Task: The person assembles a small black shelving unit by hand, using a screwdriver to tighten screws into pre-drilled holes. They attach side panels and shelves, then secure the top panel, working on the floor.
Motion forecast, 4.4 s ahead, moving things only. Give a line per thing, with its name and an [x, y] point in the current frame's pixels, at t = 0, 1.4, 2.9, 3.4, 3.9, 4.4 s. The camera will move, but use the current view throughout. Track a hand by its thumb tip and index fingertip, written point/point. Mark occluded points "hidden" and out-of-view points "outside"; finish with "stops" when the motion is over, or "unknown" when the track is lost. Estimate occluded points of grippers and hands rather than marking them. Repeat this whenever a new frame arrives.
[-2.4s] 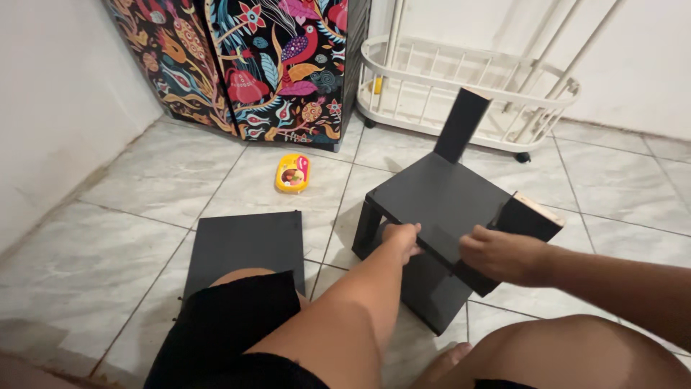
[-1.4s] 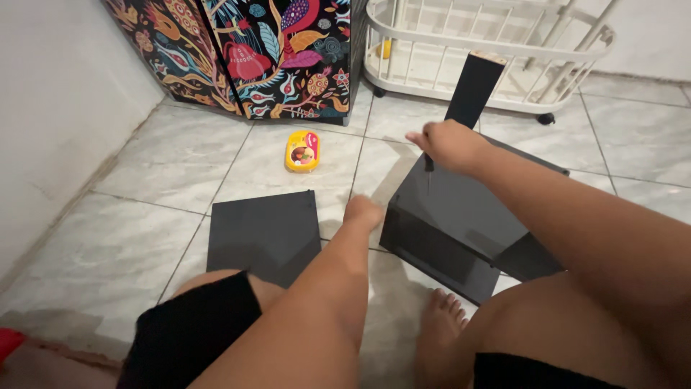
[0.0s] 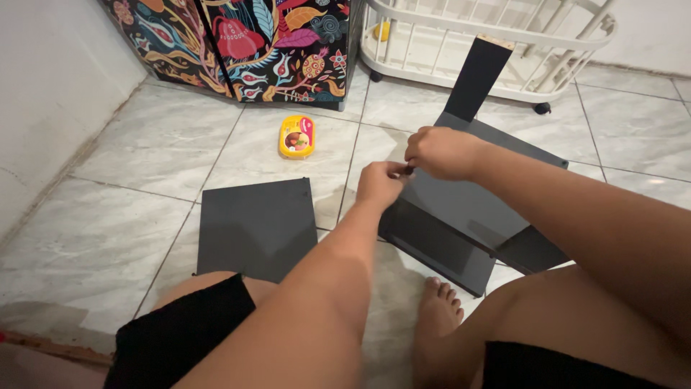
black-handled screwdriver: [410, 166] [403, 162] [405, 162] [410, 161] stops
right hand: [416, 166]/[411, 163] [420, 168]/[423, 158] [410, 161]/[413, 155] [406, 151]/[421, 151] [408, 164]/[414, 147] [414, 165]/[409, 153]

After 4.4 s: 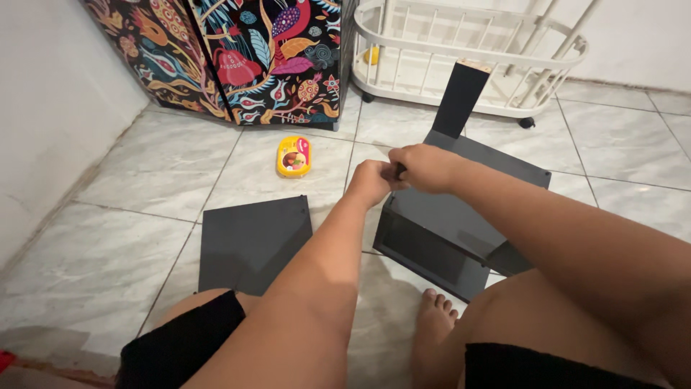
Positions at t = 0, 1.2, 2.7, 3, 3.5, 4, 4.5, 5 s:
small black shelving unit: [460, 206] [460, 206] [464, 204] [455, 186] [420, 180] [383, 183] [375, 188] [375, 188]
black-handled screwdriver: [397, 171] [402, 174] [584, 76] [602, 146] [539, 189] [480, 229] [492, 208] [464, 203]
left hand: [404, 187]/[398, 178] [402, 199]/[377, 213] [401, 210]/[399, 217] [389, 188]/[383, 193] [323, 155]/[330, 161] [356, 305]/[345, 310] [425, 226]/[426, 216] [432, 240]/[441, 216]
right hand: [403, 179]/[398, 168] [407, 167]/[405, 163] [622, 69]/[623, 60] [606, 130]/[604, 132] [490, 181]/[491, 191] [445, 201]/[455, 215] [482, 169]/[495, 198] [465, 188]/[471, 195]

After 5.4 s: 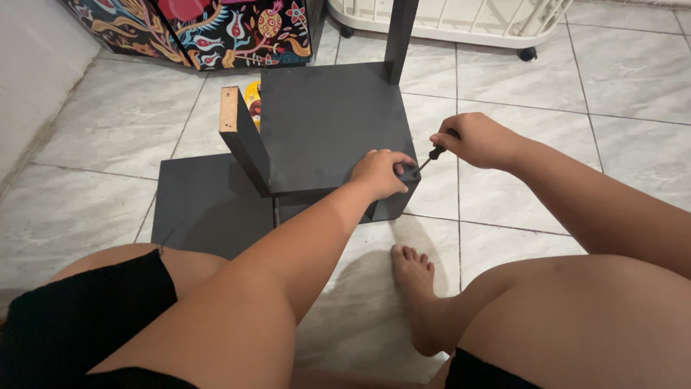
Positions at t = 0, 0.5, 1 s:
black-handled screwdriver: [435, 153] [418, 162] [423, 162]
left hand: [403, 191]/[414, 166] [424, 170]/[419, 163] [428, 171]/[427, 163]
right hand: [434, 140]/[442, 145] [413, 157]/[428, 152] [430, 149]/[447, 153]

